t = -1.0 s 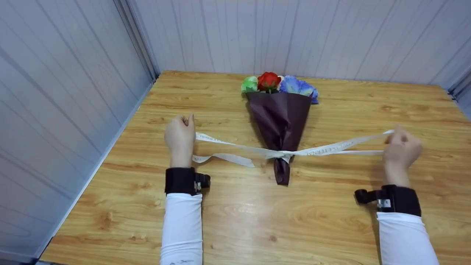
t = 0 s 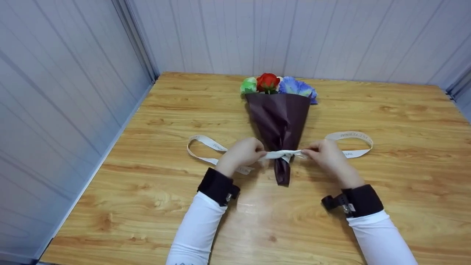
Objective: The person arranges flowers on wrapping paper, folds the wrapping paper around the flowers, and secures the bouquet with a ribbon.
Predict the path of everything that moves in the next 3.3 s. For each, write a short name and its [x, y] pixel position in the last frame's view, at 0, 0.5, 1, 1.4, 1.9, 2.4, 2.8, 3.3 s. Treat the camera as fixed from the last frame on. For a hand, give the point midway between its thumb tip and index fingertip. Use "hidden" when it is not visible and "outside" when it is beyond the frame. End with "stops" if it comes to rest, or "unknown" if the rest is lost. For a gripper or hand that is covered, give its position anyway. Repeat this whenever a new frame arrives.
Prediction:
left hand: [263, 155] [260, 151] [254, 153] [255, 150] [272, 159] [271, 168] [271, 162] [274, 148]
right hand: [300, 151] [304, 160] [313, 162] [304, 149] [295, 156] [307, 137] [323, 140] [298, 155]

